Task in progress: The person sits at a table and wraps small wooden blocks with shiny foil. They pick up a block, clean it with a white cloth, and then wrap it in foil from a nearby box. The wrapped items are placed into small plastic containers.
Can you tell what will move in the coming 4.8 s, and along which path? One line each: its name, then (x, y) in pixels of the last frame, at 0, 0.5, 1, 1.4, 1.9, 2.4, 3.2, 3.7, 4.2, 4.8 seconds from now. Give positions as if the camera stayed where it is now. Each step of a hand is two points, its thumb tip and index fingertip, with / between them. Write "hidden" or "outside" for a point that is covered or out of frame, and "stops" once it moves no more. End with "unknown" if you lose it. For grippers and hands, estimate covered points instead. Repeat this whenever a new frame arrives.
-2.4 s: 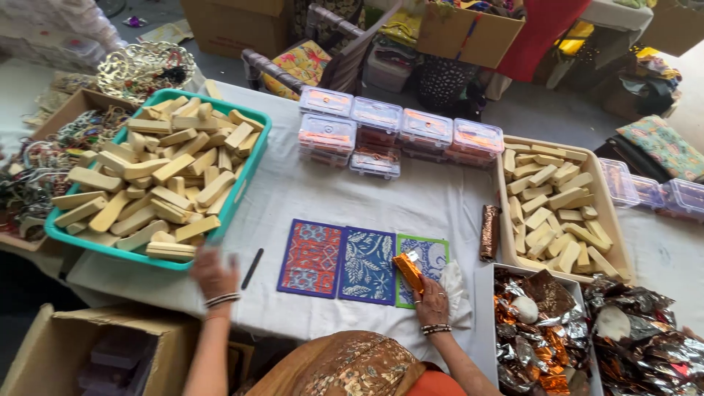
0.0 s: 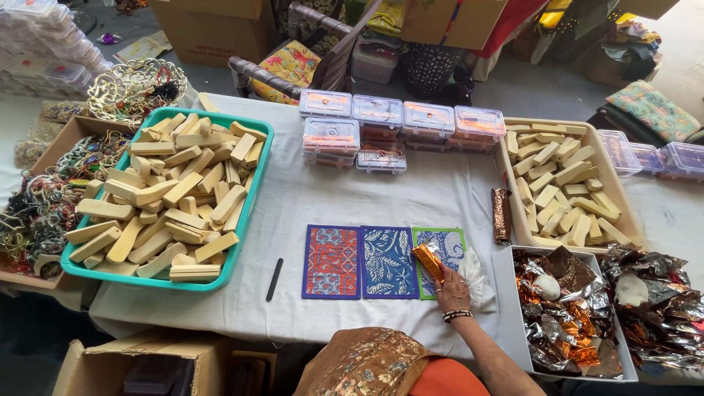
orange foil-wrapped block: (428, 262) (426, 260) (428, 263) (447, 265) (459, 265) stops
clear plastic container with lid: hidden hidden (102, 317) (363, 237) (408, 218) (399, 252) (403, 257) (404, 260) (402, 258) (401, 255)
right hand: (436, 281)/(443, 262) (433, 281)/(441, 262) (434, 283)/(443, 264) (454, 284)/(464, 268) (463, 284)/(475, 270) stops

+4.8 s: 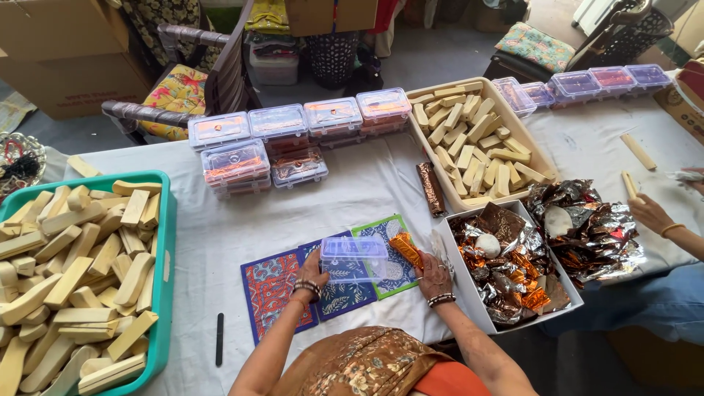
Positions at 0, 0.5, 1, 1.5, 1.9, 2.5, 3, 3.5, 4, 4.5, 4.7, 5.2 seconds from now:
orange foil-wrapped block: (406, 250) (439, 210) (357, 258) (352, 273) stops
brown foil-wrapped block: (430, 188) (430, 188) (430, 188) (430, 188) (430, 188) (432, 178) (432, 180) (409, 182) (386, 227) (370, 266) (367, 267) (353, 262)
left hand: (327, 270)/(322, 246) (336, 280)/(322, 239) (341, 277)/(324, 236) (333, 272)/(326, 239) (335, 260)/(320, 238) (335, 258)/(321, 240) (335, 258)/(323, 241) (333, 260)/(323, 244) (342, 249)/(331, 234) (361, 266)/(365, 248) (359, 263)/(359, 251) (348, 254)/(345, 251)
right hand: (416, 268)/(420, 248) (445, 228)/(447, 219) (374, 267)/(371, 250) (370, 276)/(360, 263) (369, 269)/(362, 261) (429, 194)/(438, 184) (429, 200)/(441, 186) (415, 188)/(416, 187) (409, 238)/(388, 230) (395, 265)/(374, 264) (388, 265)/(374, 262) (371, 284)/(368, 256)

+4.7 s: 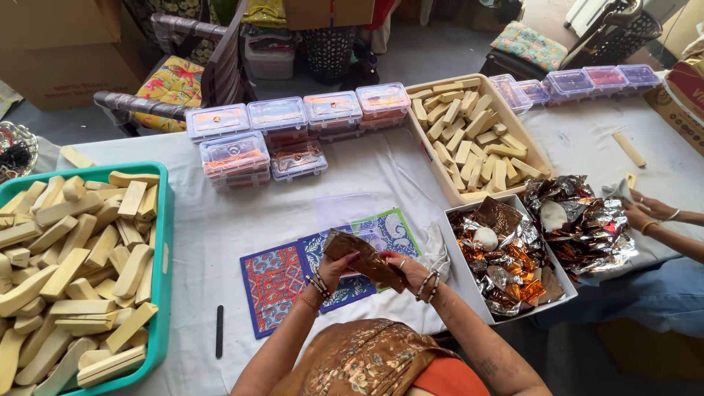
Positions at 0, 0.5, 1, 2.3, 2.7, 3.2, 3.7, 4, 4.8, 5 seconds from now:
brown foil-wrapped block: (364, 260) (350, 255) (348, 245) (348, 251) (348, 252) (348, 252) hidden hidden hidden hidden
left hand: (356, 257)/(356, 245) (345, 247)/(342, 245) (341, 249)/(339, 238) (332, 251)/(329, 243) (318, 237)/(309, 225) (300, 219)/(313, 222) (336, 264)/(333, 248) (337, 270)/(334, 252) (335, 267)/(320, 255) (339, 264)/(329, 254)
right hand: (385, 258)/(372, 255) (369, 277)/(366, 249) (368, 242)/(367, 236) (365, 243)/(370, 239) (426, 209)/(431, 200) outside/(702, 305) (496, 224)/(541, 173) (666, 311)/(589, 210) (372, 272)/(380, 247) (376, 273)/(381, 245)

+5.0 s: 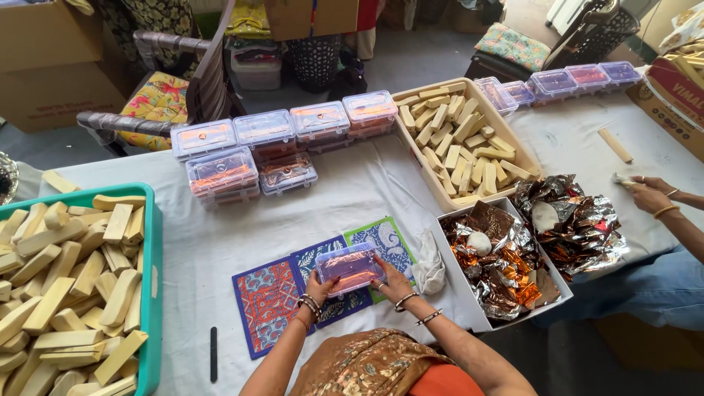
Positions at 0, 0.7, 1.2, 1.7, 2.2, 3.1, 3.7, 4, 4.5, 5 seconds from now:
orange foil-wrapped block: (351, 282) (355, 277) hidden hidden hidden (348, 254) (301, 178) (292, 172) stops
clear plastic container with lid: (349, 270) (352, 265) (348, 267) (349, 266) (356, 262) (343, 242) (295, 169) (289, 161) stops
white cloth: (429, 265) (416, 246) (339, 249) (351, 252) (328, 254) (392, 247) (385, 238) stops
left hand: (336, 273)/(326, 262) (333, 270)/(328, 261) (335, 269)/(329, 259) (335, 268)/(329, 260) (334, 267)/(327, 257) (328, 252)/(314, 248) (287, 173)/(271, 178) (278, 175)/(261, 182) (312, 201)/(289, 194) (365, 278)/(355, 252)
right hand: (372, 281)/(376, 252) (412, 260)/(410, 250) (342, 270)/(339, 248) (354, 284)/(349, 261) (336, 280)/(329, 262) (393, 265)/(391, 246) (391, 261)/(388, 241) stops

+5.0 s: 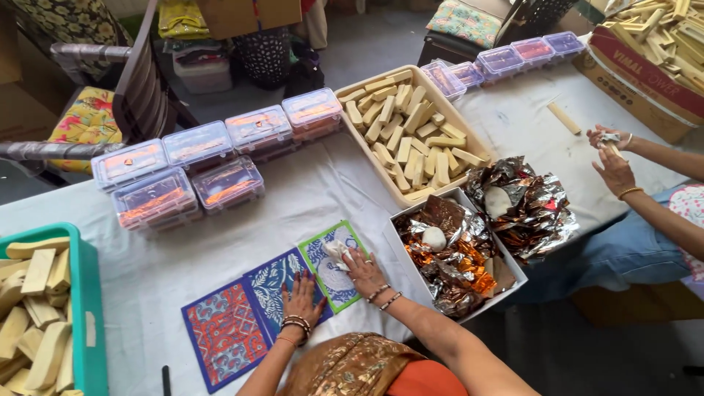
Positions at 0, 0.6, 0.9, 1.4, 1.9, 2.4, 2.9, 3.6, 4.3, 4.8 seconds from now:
white cloth: (338, 252) (352, 282) stops
small wooden block: hidden hidden hidden hidden hidden hidden hidden hidden (345, 237) (315, 270)
small wooden block: hidden hidden hidden hidden hidden hidden hidden hidden (348, 230) (346, 266)
left hand: (326, 296)/(313, 272) (340, 302)/(330, 274) (341, 300)/(330, 273) (342, 301)/(333, 270) (342, 301)/(332, 271) (342, 301)/(331, 273) (342, 299)/(331, 272) (343, 295)/(333, 270) (338, 294)/(338, 280) (339, 298)/(339, 284)
right hand: (348, 273)/(343, 254) (391, 192)/(389, 190) (417, 169)/(420, 161) (412, 163)/(401, 148) (407, 154)/(392, 141) (407, 156)/(398, 144) (403, 160)/(400, 158) (424, 151)/(425, 144) (361, 224)/(358, 222) (348, 297)/(348, 271)

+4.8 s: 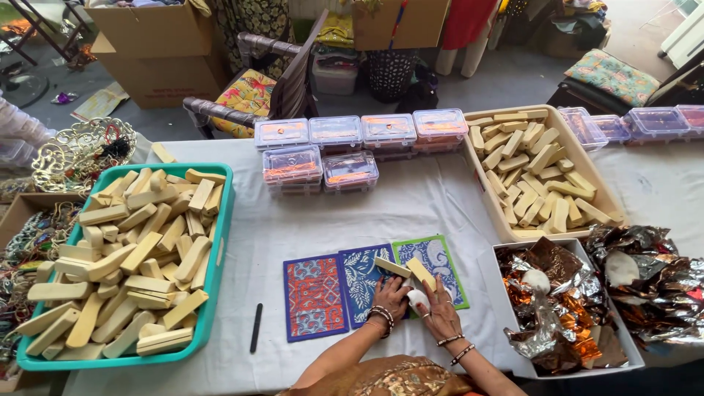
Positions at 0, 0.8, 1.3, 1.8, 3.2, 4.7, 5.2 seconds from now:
white cloth: (418, 299) (433, 297) (448, 295) (414, 278) (423, 284) (419, 258) (419, 258)
small wooden block: (392, 267) (391, 268) (403, 274) (415, 274) (376, 284) (374, 279) (372, 273)
left hand: (407, 300)/(411, 288) (395, 295)/(400, 279) (406, 281)/(401, 269) (422, 272)/(432, 276) (383, 291)/(373, 269) (382, 277)/(376, 259) (381, 274)/(378, 259)
right hand: (417, 303)/(425, 278) (454, 319)/(443, 298) (469, 303)/(464, 291) (428, 282)/(418, 275) (433, 293)/(432, 276) (418, 194)/(422, 175) (396, 182)/(405, 172)

